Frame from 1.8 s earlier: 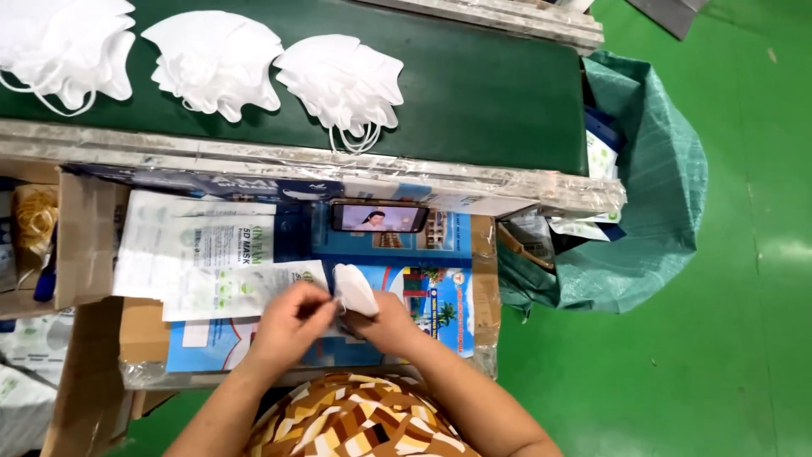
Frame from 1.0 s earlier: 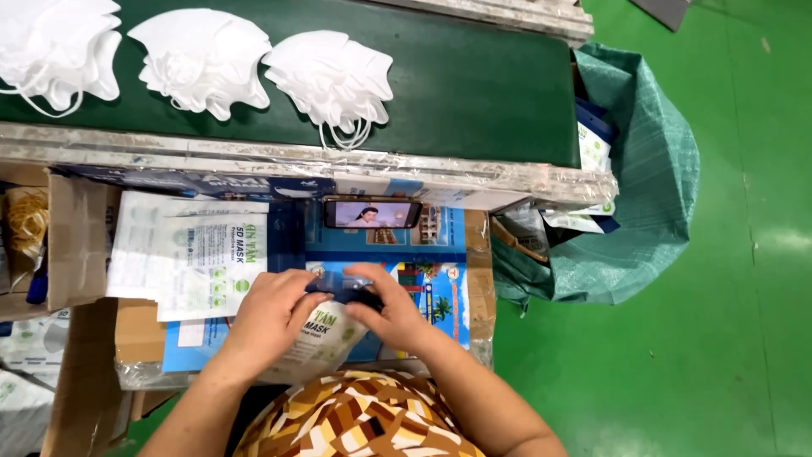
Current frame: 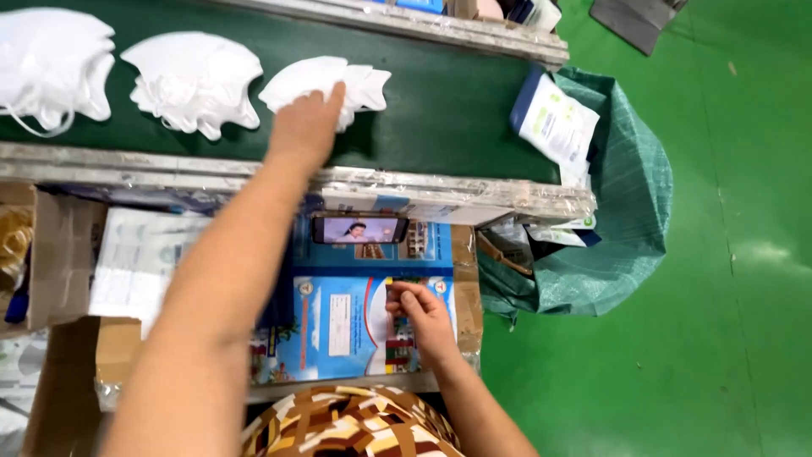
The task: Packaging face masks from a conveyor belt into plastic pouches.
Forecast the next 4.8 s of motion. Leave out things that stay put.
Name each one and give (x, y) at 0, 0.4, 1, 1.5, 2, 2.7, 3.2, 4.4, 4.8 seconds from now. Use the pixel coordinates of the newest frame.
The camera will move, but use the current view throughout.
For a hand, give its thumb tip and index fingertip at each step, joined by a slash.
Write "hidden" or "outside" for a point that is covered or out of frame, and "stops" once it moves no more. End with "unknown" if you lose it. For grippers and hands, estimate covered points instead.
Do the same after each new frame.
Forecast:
stack of white masks: (327, 86) (349, 291) (350, 311) (360, 303) (351, 311) (306, 399) (353, 284) hidden hidden
white and blue mask pouch: (203, 281) (203, 281) (203, 281) (203, 281) (194, 283) (187, 288) (210, 310) (305, 363) (335, 320)
left hand: (330, 122)/(338, 85) (332, 314)/(322, 272) (340, 326)/(344, 277) (299, 310)/(304, 276) (256, 273)/(248, 276) (276, 286)/(268, 289) (321, 314)/(312, 316) (326, 325)/(326, 317) (327, 284)/(329, 276)
right hand: (406, 298)/(396, 288) (366, 310)/(367, 283) (349, 331)/(357, 287) (367, 317)/(363, 295) (375, 326)/(360, 308) (334, 382)/(317, 369) (341, 288)/(345, 278) (339, 321)/(337, 316) (389, 309)/(386, 306)

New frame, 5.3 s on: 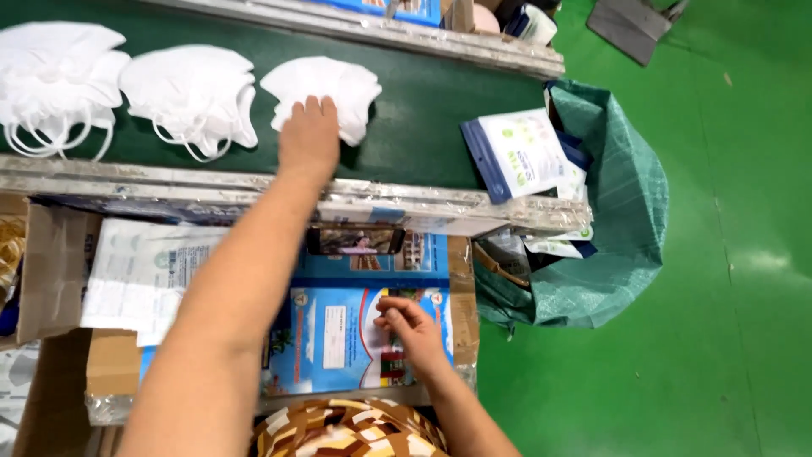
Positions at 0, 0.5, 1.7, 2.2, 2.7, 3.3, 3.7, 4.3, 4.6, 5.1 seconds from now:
stack of white masks: (322, 91) (332, 302) (337, 324) (368, 347) (334, 328) (310, 321) (320, 325) (321, 328) (337, 320) hidden
white and blue mask pouch: (175, 279) (175, 279) (175, 279) (175, 279) (179, 305) (232, 295) (254, 296) (229, 312) (212, 329) (298, 372)
left hand: (332, 129)/(322, 95) (314, 321)/(310, 286) (318, 344)/(329, 269) (261, 291)/(262, 268) (248, 281)/(239, 276) (286, 321)/(282, 306) (296, 312)/(289, 303) (304, 331)/(294, 327) (318, 331)/(312, 329) (319, 326)/(317, 327)
right hand: (389, 314)/(381, 302) (351, 313)/(360, 288) (331, 336)/(337, 293) (381, 349)/(367, 335) (357, 338)/(344, 315) (297, 317)/(294, 314) (305, 328)/(306, 323) (325, 327)/(337, 304) (327, 336)/(321, 330) (331, 373)/(324, 364)

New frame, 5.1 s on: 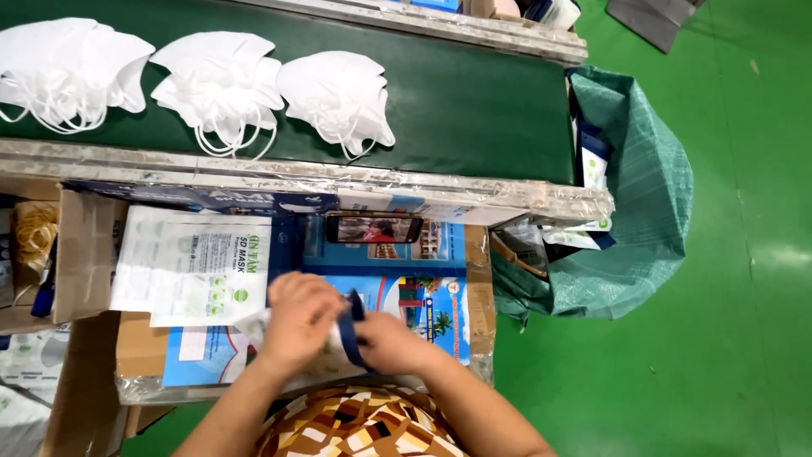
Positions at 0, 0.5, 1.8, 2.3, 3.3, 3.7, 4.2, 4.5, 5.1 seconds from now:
stack of white masks: (337, 96) (337, 96) (355, 289) (363, 302) (335, 314) (349, 304) hidden hidden hidden
stack of white masks: (218, 84) (218, 84) (218, 84) (218, 84) (218, 84) (218, 84) (218, 84) (218, 84) (351, 84)
white and blue mask pouch: (325, 343) (339, 346) (588, 158) stops
white and blue mask pouch: (222, 270) (222, 270) (222, 270) (222, 270) (265, 279) (314, 344) (316, 312) (335, 346) (501, 171)
left hand: (341, 305)/(340, 306) (345, 320)/(343, 309) (323, 300)/(283, 229) (352, 323)/(362, 279) (316, 308)/(308, 306) (323, 291)/(319, 277) (317, 281)/(314, 282) (345, 311)/(342, 303) (377, 135)/(361, 69)
right hand: (350, 353)/(343, 345) (356, 315)/(354, 310) (368, 308)/(378, 270) (353, 310)/(354, 278) (351, 305)/(352, 291) (347, 329)/(341, 315) (351, 324)/(347, 317) (357, 310)/(355, 304) (429, 280)/(417, 269)

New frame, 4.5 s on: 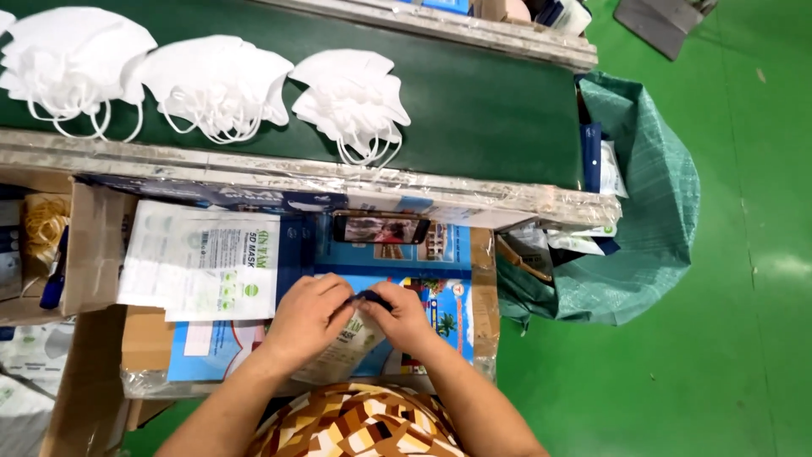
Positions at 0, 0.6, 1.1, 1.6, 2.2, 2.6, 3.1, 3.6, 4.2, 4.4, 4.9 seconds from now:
stack of white masks: (350, 98) (378, 69) (395, 250) (366, 284) (399, 268) (344, 316) (363, 276) hidden hidden hidden hidden
stack of white masks: (216, 84) (216, 84) (216, 84) (216, 84) (216, 84) (216, 84) (216, 84) (216, 84) (216, 84) (280, 74) (380, 174)
white and blue mask pouch: (344, 340) (523, 165) stops
white and blue mask pouch: (232, 267) (232, 267) (232, 267) (232, 267) (232, 251) (247, 247) (299, 276) (323, 312) (352, 305) (460, 177) (530, 98)
left hand: (351, 305)/(348, 297) (388, 130)/(374, 62) (355, 273)/(356, 239) (336, 319)/(355, 252) (295, 265)/(290, 242) (302, 258)/(297, 257) (334, 281)/(327, 274) (341, 281)/(338, 282) (330, 269)/(333, 266) (312, 137)/(272, 93) (353, 206)/(358, 187)
right hand: (362, 305)/(360, 299) (434, 277)/(423, 266) (397, 272)/(405, 242) (356, 308)/(367, 262) (412, 281)/(404, 277) (355, 324)/(352, 306) (353, 308)/(346, 302) (356, 330)/(351, 326) (394, 289)/(392, 286) (475, 243)/(453, 239) (433, 259)/(445, 216)

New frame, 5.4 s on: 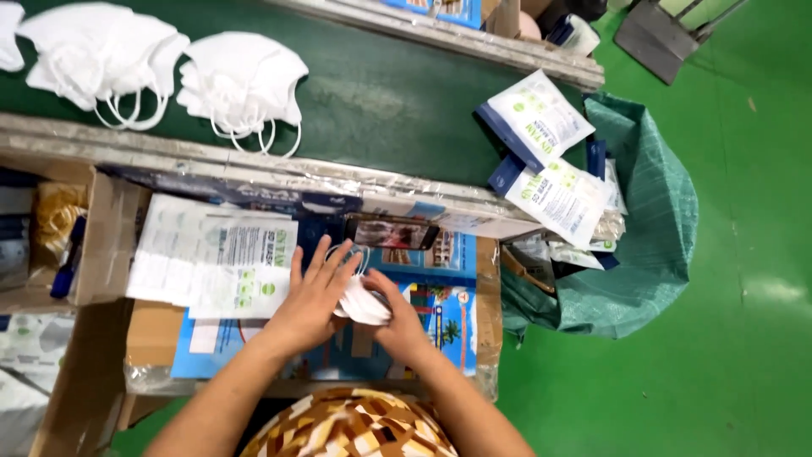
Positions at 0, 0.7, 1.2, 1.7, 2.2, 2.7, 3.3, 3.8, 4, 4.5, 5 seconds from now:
stack of white masks: (363, 300) (402, 285) (352, 346) (358, 293) hidden hidden hidden hidden hidden hidden hidden
stack of white masks: (242, 81) (242, 81) (242, 81) (242, 81) (242, 81) (242, 81) (251, 78) (378, 257) (370, 290) (375, 303) (377, 299)
white and blue mask pouch: (251, 267) (241, 272) (255, 270) (272, 289) (325, 347) (337, 350) (517, 120) stops
left hand: (345, 317)/(355, 256) (302, 282)/(295, 259) (310, 277)/(300, 277) (341, 308)/(331, 311) (345, 305)/(342, 300) (347, 311)/(347, 305) (298, 126)/(255, 52) (357, 290)/(355, 256) (348, 304)/(331, 233) (346, 314)/(369, 268) (345, 306)/(356, 268)
right hand: (355, 326)/(372, 270) (401, 310)/(397, 283) (355, 343)/(351, 313) (351, 315)/(348, 301) (355, 341)/(348, 330) (356, 310)/(355, 305) (439, 271)/(428, 255) (399, 288)/(414, 237) (396, 301)/(406, 275) (370, 329)/(406, 269) (382, 303)/(381, 292)

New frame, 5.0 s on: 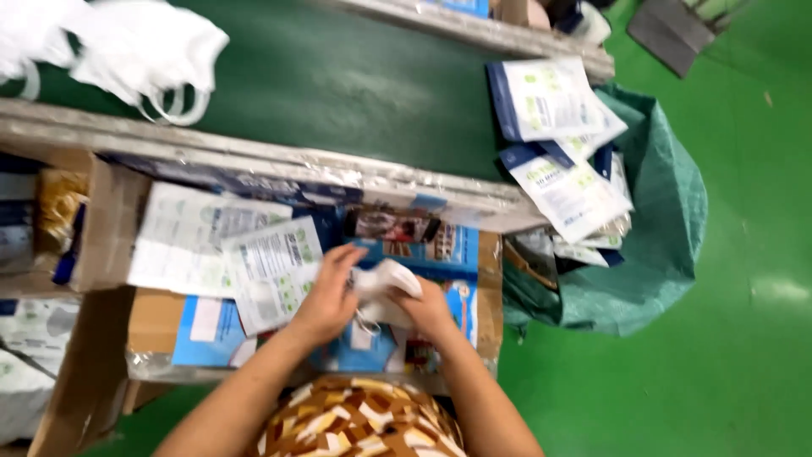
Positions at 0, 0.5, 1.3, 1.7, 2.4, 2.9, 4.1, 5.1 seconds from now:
stack of white masks: (384, 287) (395, 285) (368, 277) (351, 301) hidden hidden hidden hidden
white and blue mask pouch: (279, 270) (267, 252) (294, 281) (304, 338) (297, 420) outside (278, 440) (222, 375)
left hand: (352, 295)/(364, 257) (321, 274)/(318, 255) (352, 294)/(345, 295) (322, 288)/(319, 288) (323, 326)/(322, 311) (313, 345)/(313, 331) (299, 335)/(296, 320) (289, 321)/(288, 307)
right hand: (389, 293)/(389, 282) (400, 293)/(401, 271) (358, 309)/(356, 294) (360, 325)/(348, 311) (345, 342)/(343, 323) (332, 347)/(337, 339) (354, 335)/(363, 332) (356, 333)/(357, 329)

